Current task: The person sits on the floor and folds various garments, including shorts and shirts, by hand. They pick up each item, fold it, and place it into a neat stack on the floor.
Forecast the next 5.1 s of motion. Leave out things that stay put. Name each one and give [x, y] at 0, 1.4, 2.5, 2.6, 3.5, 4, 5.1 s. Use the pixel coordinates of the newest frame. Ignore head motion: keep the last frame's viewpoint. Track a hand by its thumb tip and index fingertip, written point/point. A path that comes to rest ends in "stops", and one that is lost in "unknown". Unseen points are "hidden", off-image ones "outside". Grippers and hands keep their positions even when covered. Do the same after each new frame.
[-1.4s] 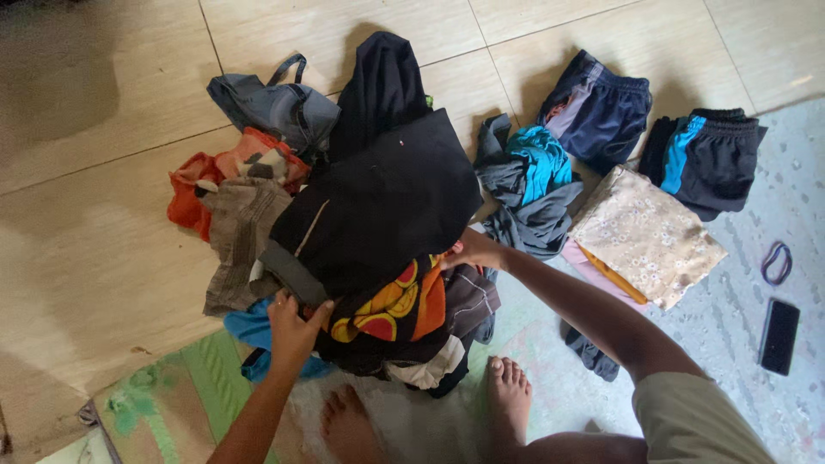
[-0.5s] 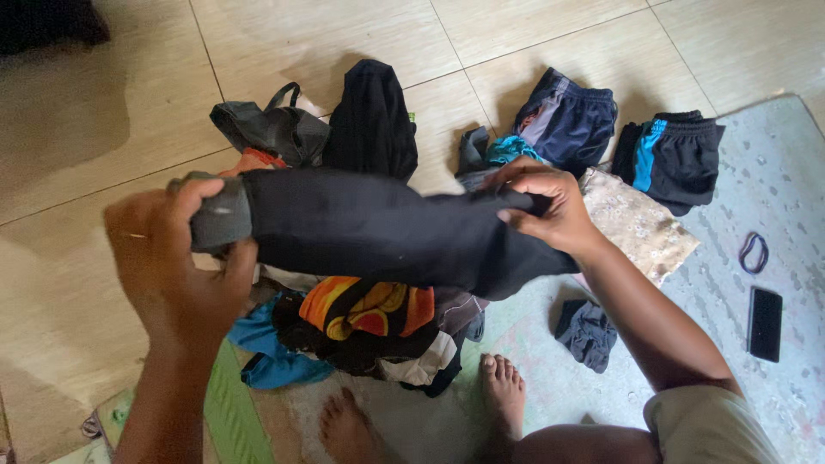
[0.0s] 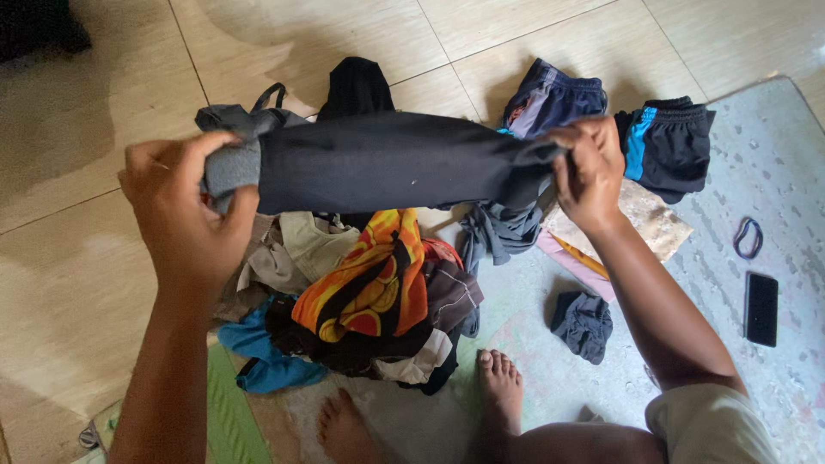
black shorts with gray waistband: [380, 162] [364, 287] [361, 256] [361, 254] [370, 241] [390, 256] [474, 53]
left hand: [244, 183]/[228, 149] [414, 430]/[422, 400] [314, 284]/[308, 270] [327, 286]/[311, 277] [342, 279]/[325, 270] [331, 232]/[325, 211] [339, 280]/[345, 280]
right hand: [556, 148]/[556, 140] [441, 366]/[381, 333] [403, 257]/[405, 245] [402, 261]/[409, 242] [366, 313]/[360, 248] [402, 275]/[407, 269] [414, 147]/[413, 139]

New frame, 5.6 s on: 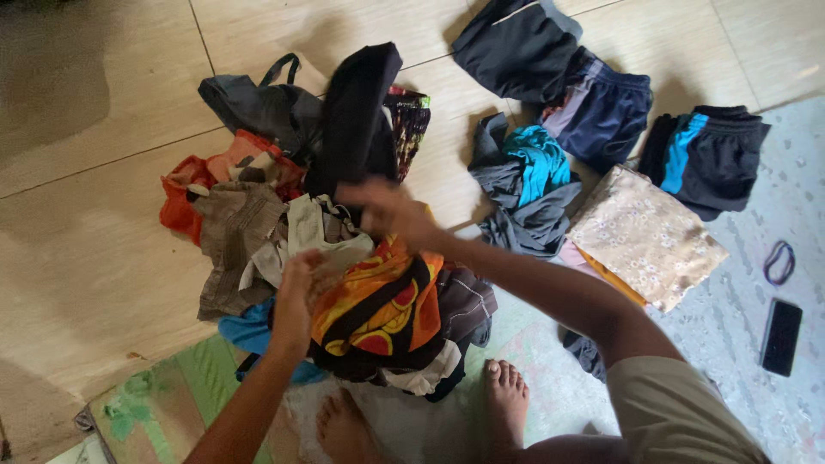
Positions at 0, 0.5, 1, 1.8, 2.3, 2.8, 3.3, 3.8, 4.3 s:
plain black garment: [353, 126] [281, 255] [279, 275] [384, 266] [436, 335] stops
multicolored floral shorts: [407, 122] [407, 122] [408, 121] [492, 181] [479, 276] [462, 337] [455, 335] [405, 264] [488, 309]
left hand: [306, 264]/[322, 256] [228, 285]/[233, 252] [237, 342]/[249, 295] [406, 263]/[351, 172] [421, 255]/[417, 235] [427, 273]/[415, 257] [418, 252]/[421, 251] [304, 184]/[314, 193] [484, 291]/[487, 297]
right hand: [365, 230]/[348, 212] [398, 270]/[383, 248] [415, 148]/[412, 138] [569, 107]/[553, 115] [509, 216]/[526, 161] [441, 269]/[435, 245] [452, 283]/[450, 269] [487, 258]/[488, 243] [425, 279]/[416, 253]

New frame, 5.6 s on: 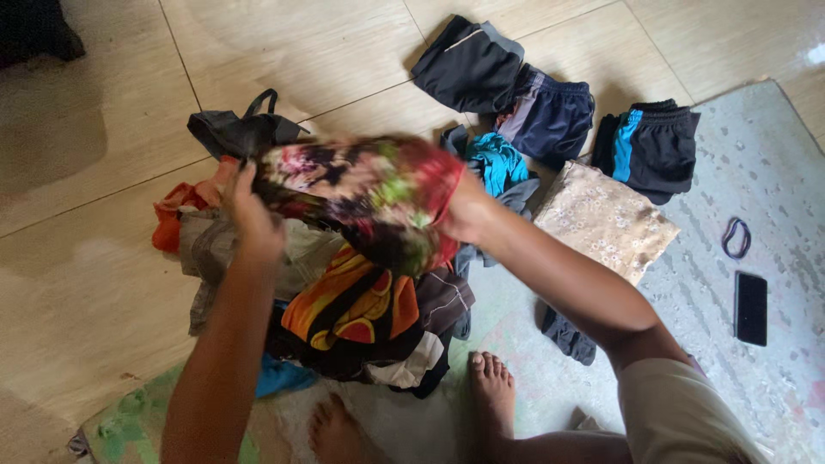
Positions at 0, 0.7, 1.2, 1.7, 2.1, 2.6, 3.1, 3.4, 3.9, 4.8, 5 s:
multicolored floral shorts: [363, 196] [429, 257] [437, 263] [382, 225] [428, 224] [405, 197] [382, 163] [409, 159] [470, 179] [468, 183] [485, 236]
left hand: [260, 167]/[269, 166] [414, 298]/[427, 279] [288, 210]/[296, 192] [282, 221]/[282, 201] [454, 235]/[479, 246] [351, 162]/[371, 168] [236, 142]/[229, 133] [441, 208]/[423, 155] [360, 188]/[373, 181] [249, 166]/[228, 158] [282, 208]/[268, 207]
right hand: [402, 197]/[390, 187] [432, 334]/[427, 336] [639, 377]/[640, 330] [535, 174]/[524, 157] [406, 216]/[390, 197] [426, 189]/[416, 181] [564, 84]/[592, 54] [437, 205]/[429, 113] [594, 136]/[557, 131] [711, 113]/[723, 101] [776, 126]/[749, 124]

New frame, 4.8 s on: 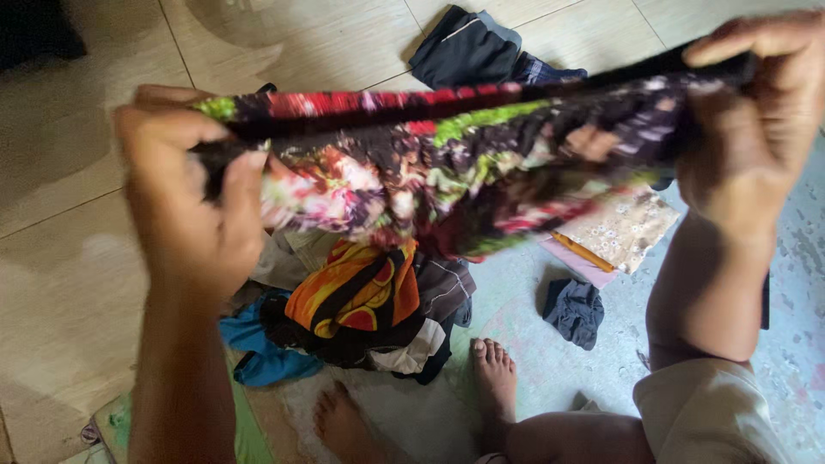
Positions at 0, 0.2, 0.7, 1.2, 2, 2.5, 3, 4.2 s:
multicolored floral shorts: [451, 165] [468, 217] [482, 250] [436, 205] [383, 233] [418, 243] [406, 211] [350, 264]
left hand: [236, 150]/[214, 142] [267, 191]/[253, 189] [323, 299]/[283, 313] [257, 157]/[237, 163] [352, 251]/[333, 161] [386, 265]/[404, 191] [357, 178]/[379, 149] [254, 328]/[255, 283]
right hand: [696, 91]/[707, 78] [761, 103]/[734, 102] [732, 168]/[707, 180] [633, 170]/[654, 160] [420, 262]/[409, 243] [427, 219]/[412, 175] [443, 240]/[459, 218] [441, 274]/[435, 262]

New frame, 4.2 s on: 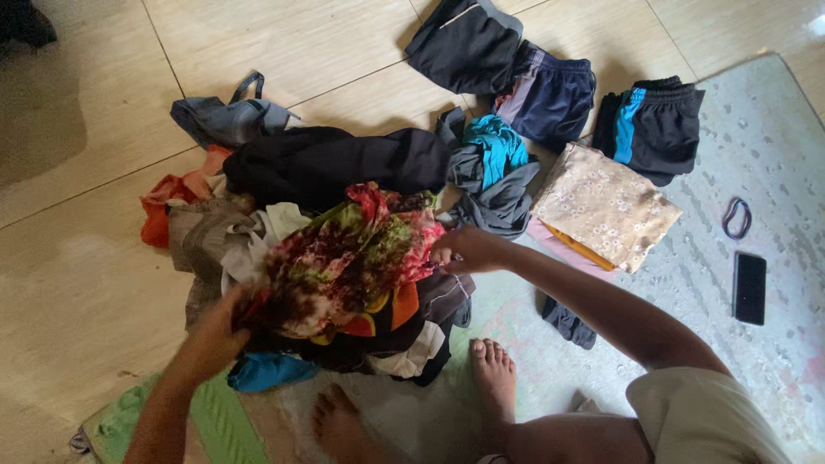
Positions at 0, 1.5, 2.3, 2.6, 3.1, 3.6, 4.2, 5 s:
multicolored floral shorts: [348, 258] [366, 200] [321, 257] [302, 249] [302, 230] [362, 203] [353, 207] [376, 194]
left hand: [250, 326]/[249, 279] [184, 220]/[180, 168] [194, 325]/[188, 313] [198, 330]/[195, 290] [225, 276]/[216, 231] [324, 203]/[316, 181] [345, 244]/[339, 241] [387, 245]/[381, 233]
right hand: [442, 267]/[436, 255] [488, 121]/[496, 102] [416, 312]/[403, 308] [412, 252]/[397, 255] [323, 305]/[315, 255] [373, 233]/[363, 236] [397, 187]/[386, 199] [389, 224]/[398, 198]

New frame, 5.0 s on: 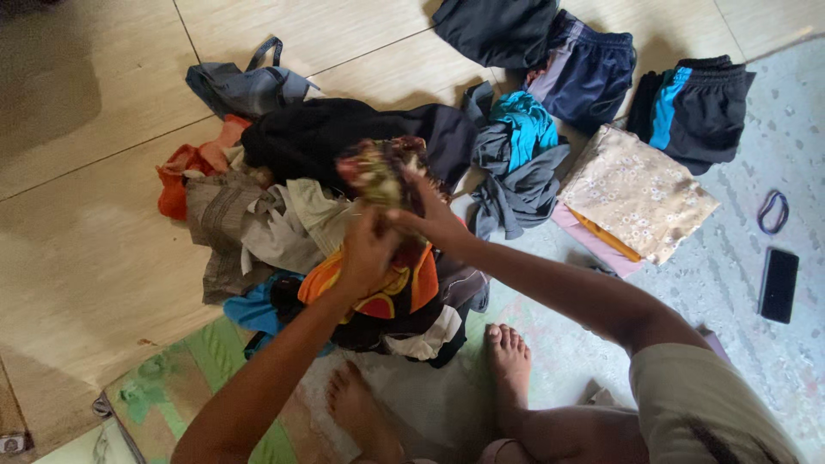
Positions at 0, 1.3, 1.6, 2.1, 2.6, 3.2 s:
multicolored floral shorts: [389, 178] [629, 169] [628, 175] [635, 181] [635, 181] hidden
orange and yellow patterned garment: [393, 284] [393, 284] [393, 284] [409, 231] [402, 232] [401, 270]
dark brown garment with white trim: [454, 289] [454, 289] [454, 289] [454, 289] [460, 263] [707, 133]
left hand: [398, 232]/[392, 217] [388, 272]/[391, 267] [385, 272]/[387, 267] [379, 292]/[379, 249] [361, 275]/[364, 236] [407, 271]/[409, 272]
right hand: [401, 209]/[410, 182] [584, 221]/[590, 184] [621, 219]/[614, 188] [539, 239]/[560, 202] [500, 224]/[487, 219] [661, 190]/[648, 132]

